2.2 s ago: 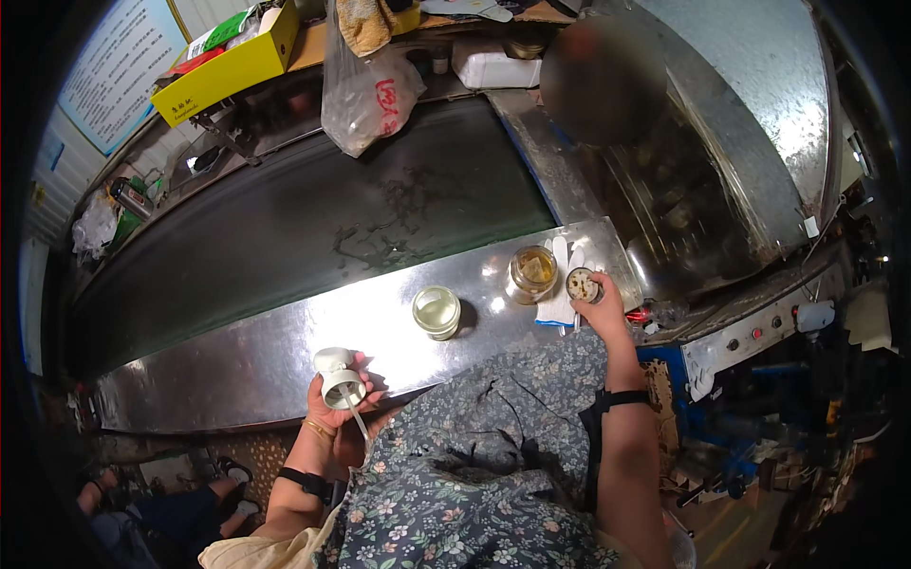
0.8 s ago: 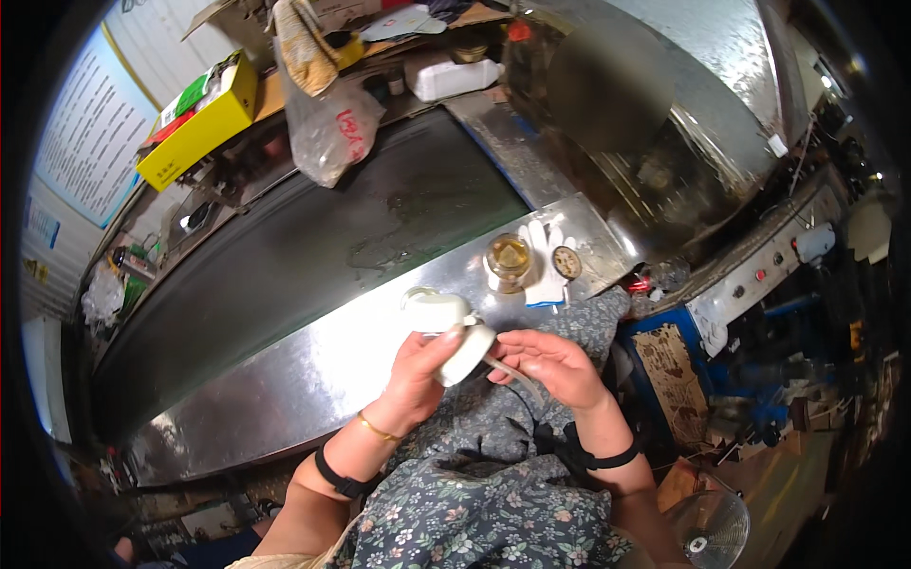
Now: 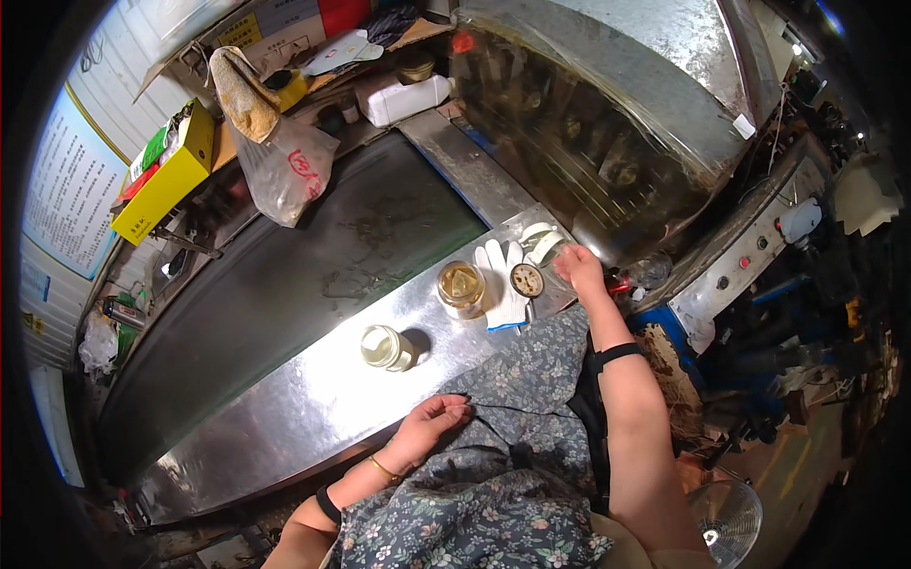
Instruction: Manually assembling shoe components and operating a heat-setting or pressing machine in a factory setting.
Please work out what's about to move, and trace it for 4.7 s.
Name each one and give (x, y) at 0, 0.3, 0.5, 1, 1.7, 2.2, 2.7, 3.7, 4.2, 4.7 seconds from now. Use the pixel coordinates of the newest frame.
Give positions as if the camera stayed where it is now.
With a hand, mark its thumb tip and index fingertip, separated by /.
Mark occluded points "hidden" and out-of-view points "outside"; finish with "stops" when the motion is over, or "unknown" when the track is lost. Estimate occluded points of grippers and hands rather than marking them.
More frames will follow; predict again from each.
red metal jar lid: (527, 280) (527, 280) (527, 280) (462, 355) (360, 355) (503, 375) (454, 362) (468, 280) (464, 276) (432, 318)
left hand: (457, 410)/(466, 402) (466, 412)/(470, 404) (474, 399)/(477, 384) (480, 385)/(445, 316) (400, 382)/(354, 327) (506, 400)/(487, 326) (462, 396)/(443, 324) (474, 355)/(431, 317) (497, 299)/(443, 282) (436, 331)/(424, 288)
right hand: (563, 246)/(559, 248) (541, 280)/(551, 269) (524, 300)/(531, 291) (482, 357)/(482, 359) (449, 324)/(485, 264) (490, 402)/(509, 343) (454, 390)/(470, 307) (470, 314)/(471, 274) (469, 298)/(465, 264) (441, 355)/(446, 278)

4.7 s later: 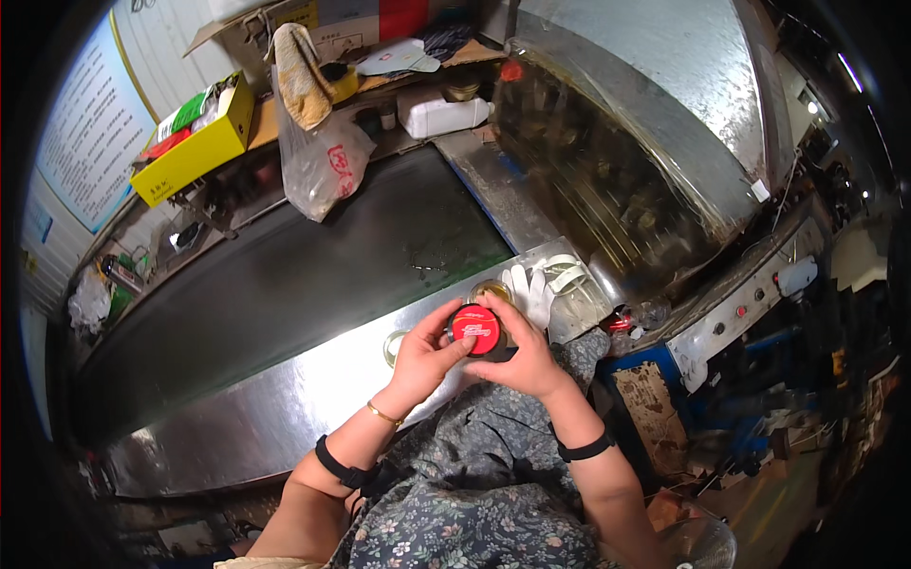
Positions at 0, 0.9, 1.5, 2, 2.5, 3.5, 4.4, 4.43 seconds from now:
red metal jar lid: (475, 330) (410, 357) (422, 327) (422, 322) (435, 309) (438, 306) (426, 314) (426, 314)
clear glass tea jar: (491, 297) (494, 329) (443, 342) (445, 334) (445, 324) stops
left hand: (472, 343)/(463, 301) (417, 386)/(384, 339) (435, 359)/(406, 315) (427, 351)/(433, 293) (441, 342)/(434, 288) (441, 340)/(440, 282) (434, 348)/(428, 291) (434, 348)/(427, 291)
right hand: (473, 367)/(489, 294) (478, 353)/(512, 304) (433, 365)/(452, 301) (439, 360)/(450, 300) (441, 352)/(452, 294) (454, 341)/(457, 297) (457, 333)/(446, 302) (458, 333)/(446, 302)

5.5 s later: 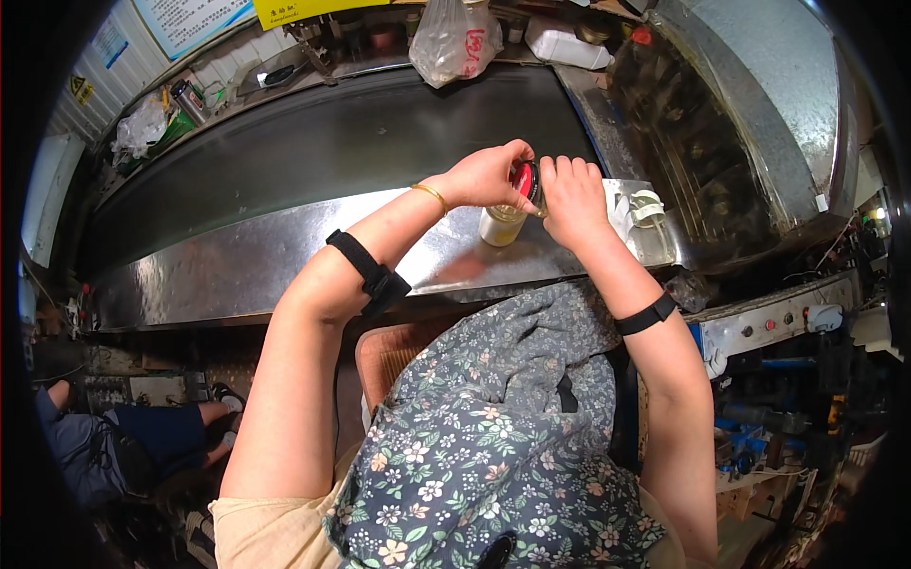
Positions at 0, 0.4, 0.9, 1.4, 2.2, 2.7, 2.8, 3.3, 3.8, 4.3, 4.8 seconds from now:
white flip-top bottle cap with straw: (645, 208) (645, 208) (645, 208) (645, 208) (645, 208) (645, 208) (645, 208) (645, 208) (645, 208) (665, 218) (579, 172)
red metal jar lid: (525, 181) (521, 181) (517, 180) (517, 180) (517, 177) (576, 185) (572, 168) (497, 290) (415, 261) (429, 248) (429, 248)
clear glass tea jar: (541, 191) (536, 190) (530, 186) (530, 187) (535, 183) (590, 211) stops
left hand: (530, 213)/(531, 160) (527, 213)/(525, 161) (527, 213)/(520, 163) (526, 213)/(519, 163) (524, 211)/(520, 159) (573, 206)/(576, 157) (581, 191)/(572, 144) (479, 271)/(508, 277) (403, 248)/(407, 260) (508, 258)/(465, 207) (514, 247)/(487, 212)
right hand: (558, 200)/(551, 169) (556, 197)/(549, 170) (550, 196)/(547, 168) (548, 192)/(546, 165) (544, 198)/(546, 164) (546, 232)/(578, 192) (548, 239)/(583, 201) (561, 267)/(595, 239) (647, 218)/(669, 208) (662, 225)/(680, 221) (590, 200)/(614, 145)

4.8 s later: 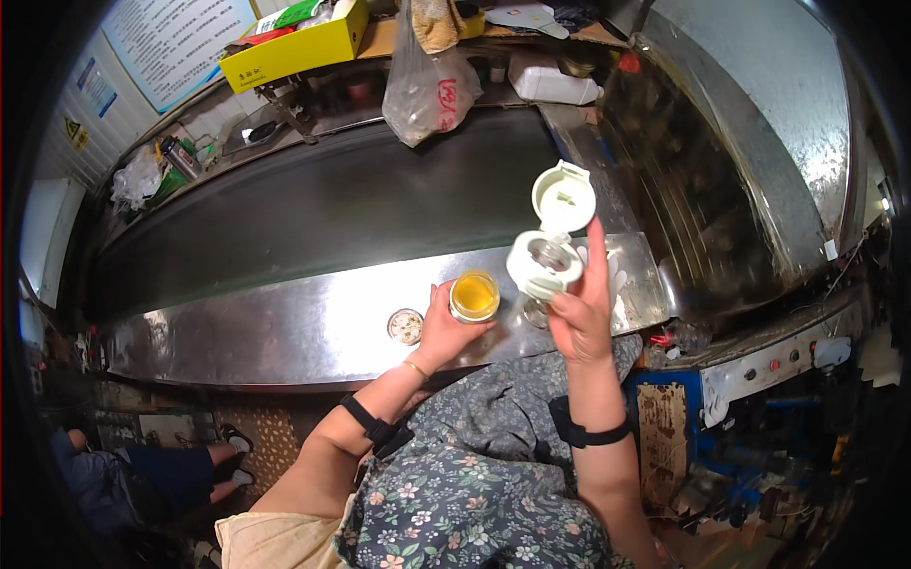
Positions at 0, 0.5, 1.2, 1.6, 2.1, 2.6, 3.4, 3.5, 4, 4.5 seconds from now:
white flip-top bottle cap with straw: (545, 262) (483, 290) (503, 325) (519, 341) (513, 341) (534, 380) (539, 356) (560, 361) (564, 374) (575, 391)
pale translucent drinking bottle: (474, 299) (463, 330) (477, 358) (488, 367) (486, 368) (492, 383) (525, 395) (537, 390) (527, 395) (533, 409)
left hand: (491, 323)/(464, 285) (501, 348)/(477, 284) (515, 378)/(501, 301) (517, 390)/(510, 317) (526, 384)/(510, 311) (510, 363)/(524, 315) (540, 417)/(543, 344) (549, 418)/(555, 338) (545, 415)/(546, 341) (541, 443)/(560, 373)
right hand: (553, 300)/(590, 218) (485, 338)/(551, 214) (520, 380)/(593, 245) (506, 399)/(599, 264) (494, 418)/(608, 312) (533, 415)/(545, 315) (626, 413)/(654, 338) (616, 420)/(629, 286) (507, 418)/(583, 337) (567, 447)/(607, 276)

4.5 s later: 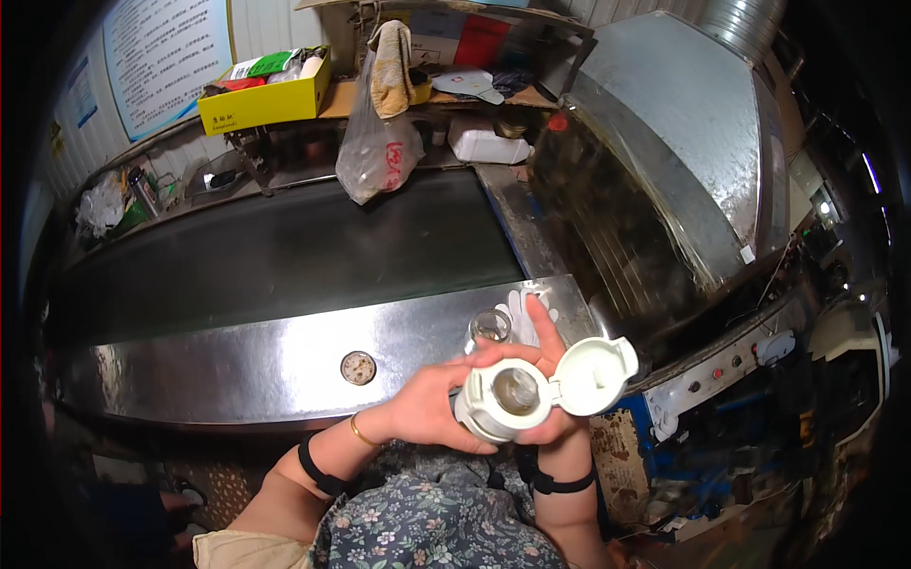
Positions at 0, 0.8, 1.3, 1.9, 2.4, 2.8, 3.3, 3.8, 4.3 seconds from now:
white flip-top bottle cap with straw: (514, 393) (492, 371) (479, 385) (436, 346) (431, 355) (433, 376) (434, 363) (436, 182) (426, 138)
pale translucent drinking bottle: (480, 413) (470, 397) (449, 390) (431, 362) (427, 374) (430, 375) (434, 375) (446, 209) (428, 155)
left hand: (492, 448)/(500, 387) (482, 428)/(481, 345) (470, 408)/(469, 345) (441, 369)/(431, 333) (404, 343)/(419, 305) (433, 409)/(442, 368) (432, 393)/(450, 346) (440, 202)/(434, 160) (436, 146)/(422, 120)
right hand: (515, 438)/(530, 297) (543, 440)/(570, 383) (440, 402)/(519, 328) (414, 358)/(463, 309) (408, 381)/(458, 329) (436, 373)/(442, 340) (477, 426)/(481, 393) (547, 406)/(555, 384) (535, 400)/(536, 401)

